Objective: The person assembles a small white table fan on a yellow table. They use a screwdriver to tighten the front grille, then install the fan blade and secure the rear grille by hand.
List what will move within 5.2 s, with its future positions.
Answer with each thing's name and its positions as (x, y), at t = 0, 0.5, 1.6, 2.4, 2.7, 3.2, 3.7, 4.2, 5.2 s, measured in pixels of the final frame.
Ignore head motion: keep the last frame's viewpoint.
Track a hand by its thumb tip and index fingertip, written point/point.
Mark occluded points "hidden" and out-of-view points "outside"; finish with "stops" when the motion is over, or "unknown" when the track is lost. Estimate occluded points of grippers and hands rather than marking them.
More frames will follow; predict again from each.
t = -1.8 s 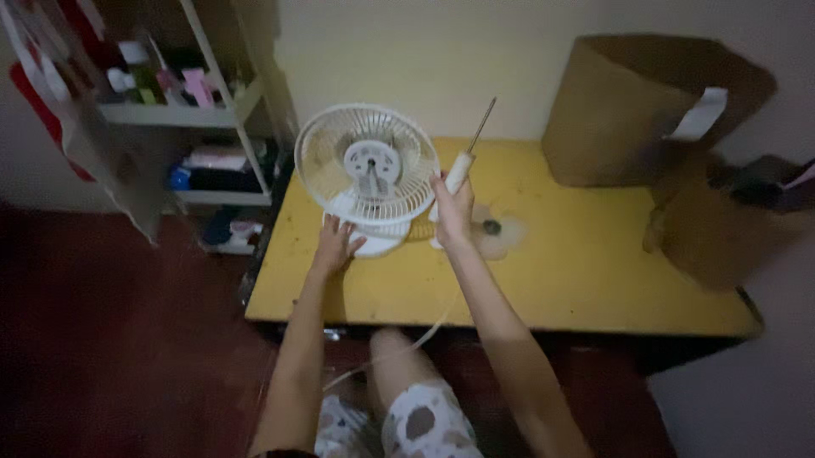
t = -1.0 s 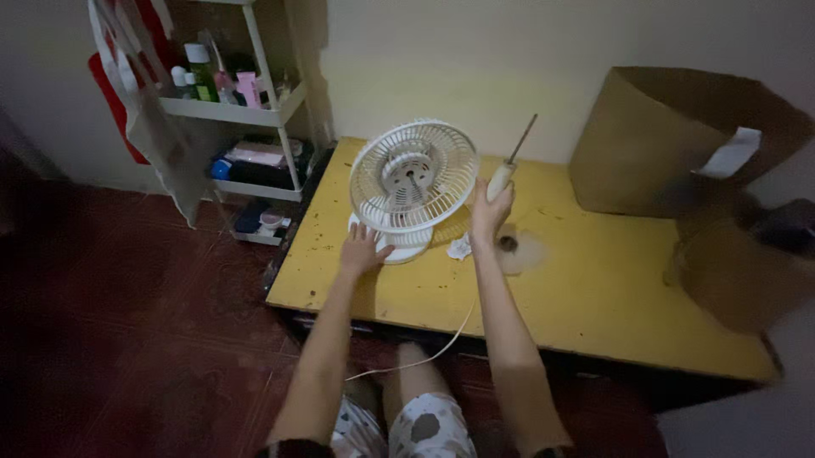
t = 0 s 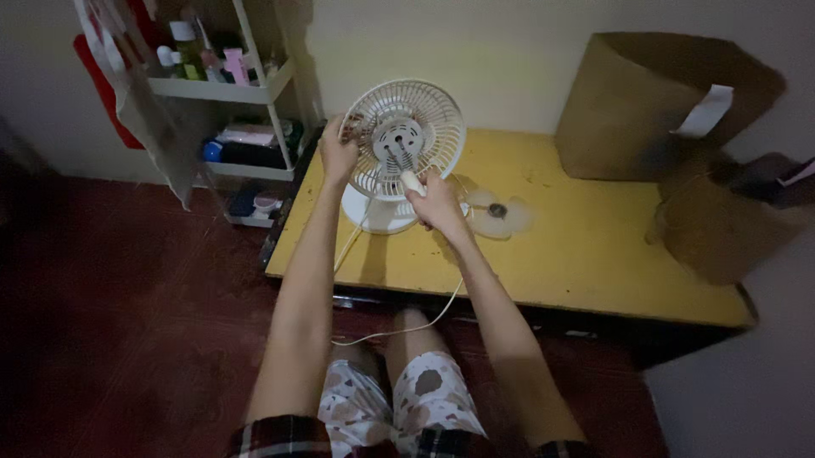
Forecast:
small white table fan: (397, 150) (398, 153) (393, 151) (393, 145) (397, 148) (363, 157) (354, 155) stops
white-handled screwdriver: (409, 177) (408, 175) (398, 159) (399, 163) (408, 165) (386, 169) (370, 168) (382, 170) (386, 168)
left hand: (357, 133)/(354, 120) (359, 136)/(357, 121) (351, 105)/(386, 107) (364, 110)/(392, 109) (362, 120)/(386, 115) (336, 122)/(358, 119) (329, 123)/(350, 118) (324, 128)/(343, 122) (319, 137)/(335, 128)
right hand: (410, 193)/(420, 185) (409, 187)/(418, 179) (414, 182)/(418, 174) (396, 174)/(414, 173) (413, 184)/(421, 178) (400, 181)/(403, 170) (386, 180)/(388, 182) (389, 199)/(397, 179) (400, 185)/(400, 164)

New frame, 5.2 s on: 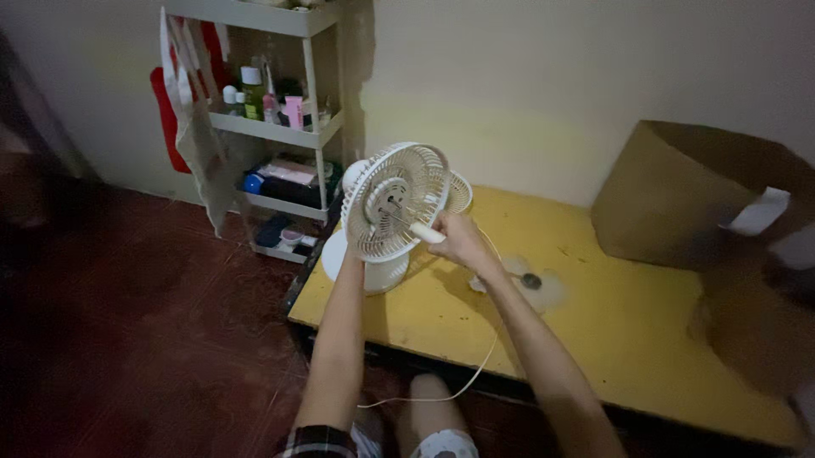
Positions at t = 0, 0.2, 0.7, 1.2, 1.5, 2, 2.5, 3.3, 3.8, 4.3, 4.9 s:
small white table fan: (386, 211) (386, 206) (388, 203) (389, 201) (391, 202) (393, 203) (389, 203) (418, 223) (415, 229) stops
white-handled screwdriver: (418, 229) (422, 215) (424, 218) (422, 213) (420, 213) (427, 209) (421, 231) (429, 250) (438, 256) stops
left hand: (356, 189)/(372, 182) (355, 183)/(370, 175) (354, 185)/(367, 176) (351, 186)/(363, 176) (351, 185)/(363, 176) (351, 185)/(357, 178) (350, 185)/(362, 177) (409, 207)/(421, 201) stops
right hand: (430, 248)/(433, 228) (446, 230)/(440, 211) (431, 232)/(428, 214) (439, 230)/(436, 208) (440, 229)/(437, 222) (443, 223)/(443, 210) (430, 224)/(425, 246) (441, 279)/(442, 258) (443, 284)/(454, 264) (447, 275)/(449, 251) (451, 287)/(455, 257)

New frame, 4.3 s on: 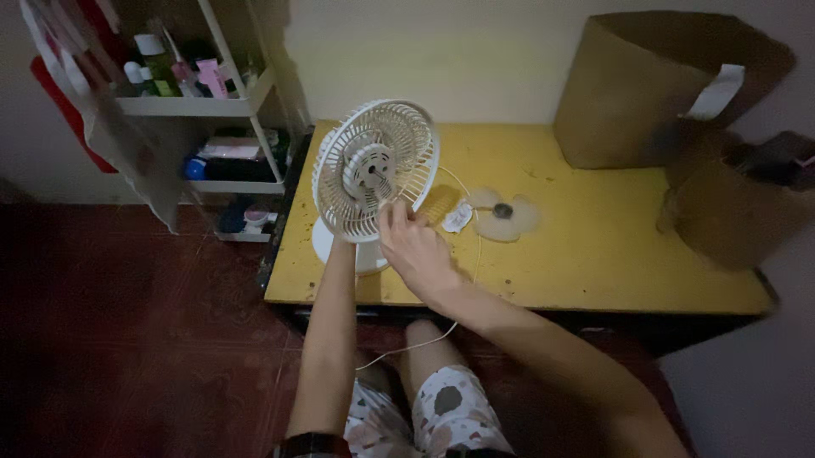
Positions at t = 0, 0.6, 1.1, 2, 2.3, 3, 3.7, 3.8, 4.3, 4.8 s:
white-handled screwdriver: (388, 205) (397, 206) (410, 224) (388, 217) (384, 214) (388, 208) (401, 200) (392, 210) (400, 216) (384, 211)
left hand: (356, 168)/(368, 156) (353, 169)/(362, 156) (331, 160)/(346, 148) (328, 161)/(344, 149) (327, 159)/(346, 146) (344, 168)/(348, 145) (365, 184)/(350, 152) (353, 172)/(347, 152) (373, 187)/(355, 153) (339, 166)/(334, 149)
right hand: (402, 228)/(399, 203) (411, 239)/(410, 207) (423, 250)/(428, 227) (401, 245)/(404, 224) (398, 253)/(399, 224) (391, 245)/(407, 208) (428, 218)/(413, 194) (407, 234)/(406, 212) (413, 245)/(412, 210) (390, 233)/(399, 223)

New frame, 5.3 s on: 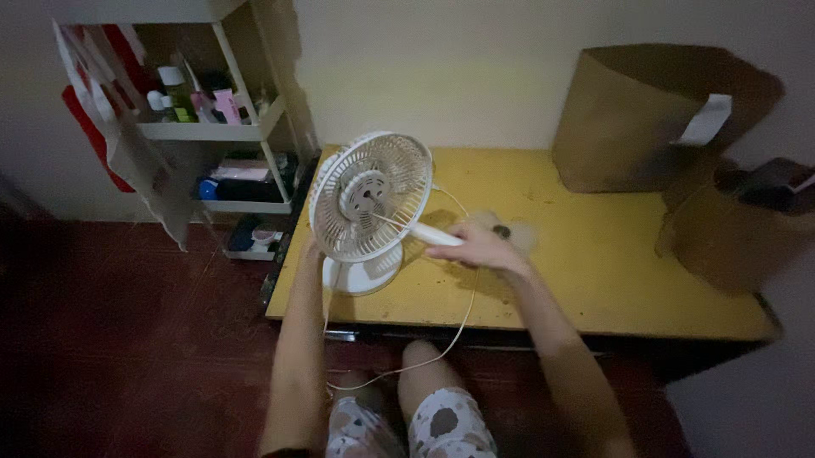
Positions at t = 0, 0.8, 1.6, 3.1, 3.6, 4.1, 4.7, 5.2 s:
small white table fan: (367, 206) (381, 190) (384, 184) (386, 185) (386, 183) (386, 182) (385, 188) (392, 183)
white-handled screwdriver: (422, 230) (465, 197) (381, 251) (381, 230) (375, 225) (378, 218) (375, 221) (373, 224)
left hand: (353, 207)/(334, 177) (393, 233)/(388, 214) (300, 190)/(297, 174) (338, 180)/(336, 152) (335, 180)/(336, 151) (336, 176)/(335, 151) (334, 106)/(350, 121) (398, 133)/(400, 146)
right hand: (433, 254)/(438, 250) (436, 206)/(443, 198) (377, 265)/(376, 262) (374, 231)/(372, 233) (362, 224)/(364, 222) (377, 201)/(365, 211) (367, 223)/(366, 223) (368, 225)/(368, 225)

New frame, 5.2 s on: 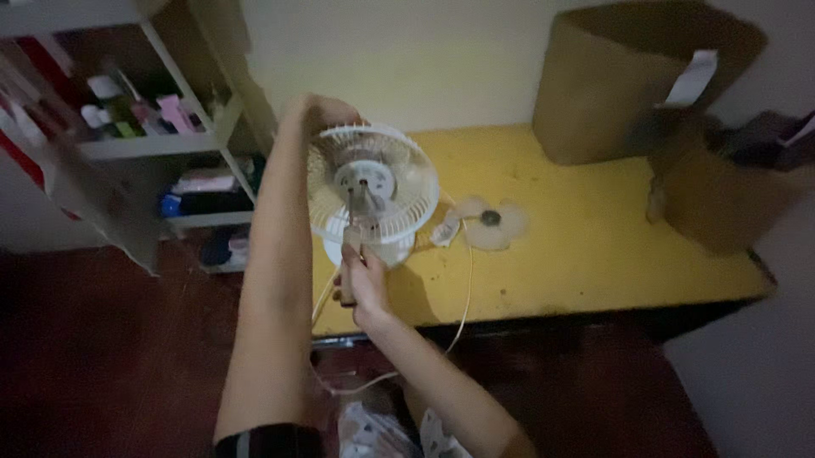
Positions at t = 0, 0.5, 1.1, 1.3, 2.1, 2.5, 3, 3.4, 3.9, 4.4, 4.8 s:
white-handled screwdriver: (350, 242) (355, 249) (364, 234) (357, 240) (359, 241) (362, 241) (364, 230) (361, 213) (364, 205) (366, 222) (363, 223)
left hand: (364, 139)/(369, 152) (332, 161)/(343, 139) (324, 154)/(329, 134) (323, 157)/(329, 138) (321, 160)/(327, 143) (318, 160)/(325, 144) (320, 160)/(327, 144) (323, 148)/(331, 134) (323, 145)/(331, 133) (321, 148)/(331, 137) (324, 150)/(334, 140)
right hand: (345, 244)/(345, 243) (342, 261)/(362, 241) (369, 226)/(345, 230) (345, 240)/(343, 242) (347, 246)/(351, 253) (368, 229)/(346, 235) (357, 239)/(370, 260) (352, 218)/(357, 236) (361, 188)/(350, 208) (356, 223)/(357, 223) (358, 223)/(359, 236)

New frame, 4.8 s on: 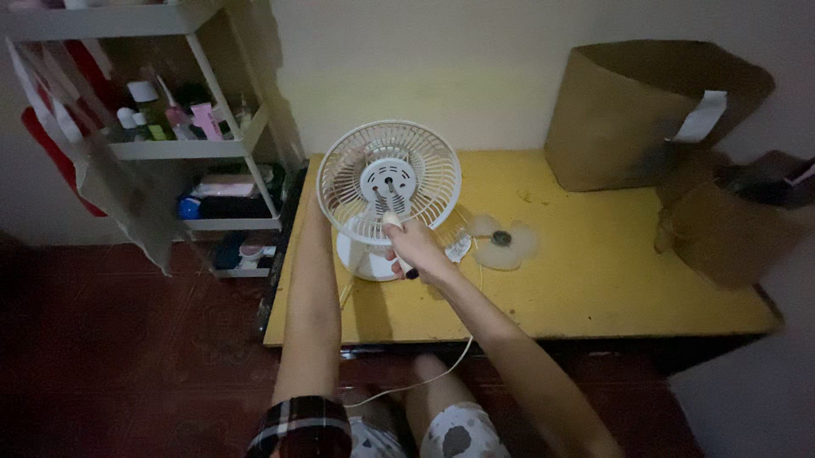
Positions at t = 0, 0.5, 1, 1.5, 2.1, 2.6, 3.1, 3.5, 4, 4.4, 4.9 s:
small white table fan: (387, 193) (389, 191) (394, 201) (393, 196) (400, 183) (382, 169) (390, 190) (387, 206) (391, 200) (389, 200) (395, 190)
white-handled screwdriver: (392, 225) (388, 218) (407, 245) (425, 234) (430, 199) (421, 177) (433, 198) (438, 223) (434, 209) (440, 210) (440, 203)
left hand: (358, 157)/(368, 148) (359, 158)/(368, 150) (363, 159)/(373, 151) (362, 158)/(372, 150) (369, 156)/(379, 150) (365, 142)/(375, 135) (353, 155)/(363, 148) (350, 174)/(362, 167) (356, 168)/(369, 161) (355, 164)/(369, 156) (364, 157)/(383, 153)
right hand: (388, 225)/(386, 238) (381, 224)/(379, 230) (406, 239)/(402, 243) (423, 233)/(421, 236) (427, 207)/(435, 203) (418, 178)/(428, 178) (430, 201)/(439, 185) (446, 238)/(446, 221) (455, 225)/(453, 211) (438, 216)/(441, 216) (459, 221)/(459, 206)

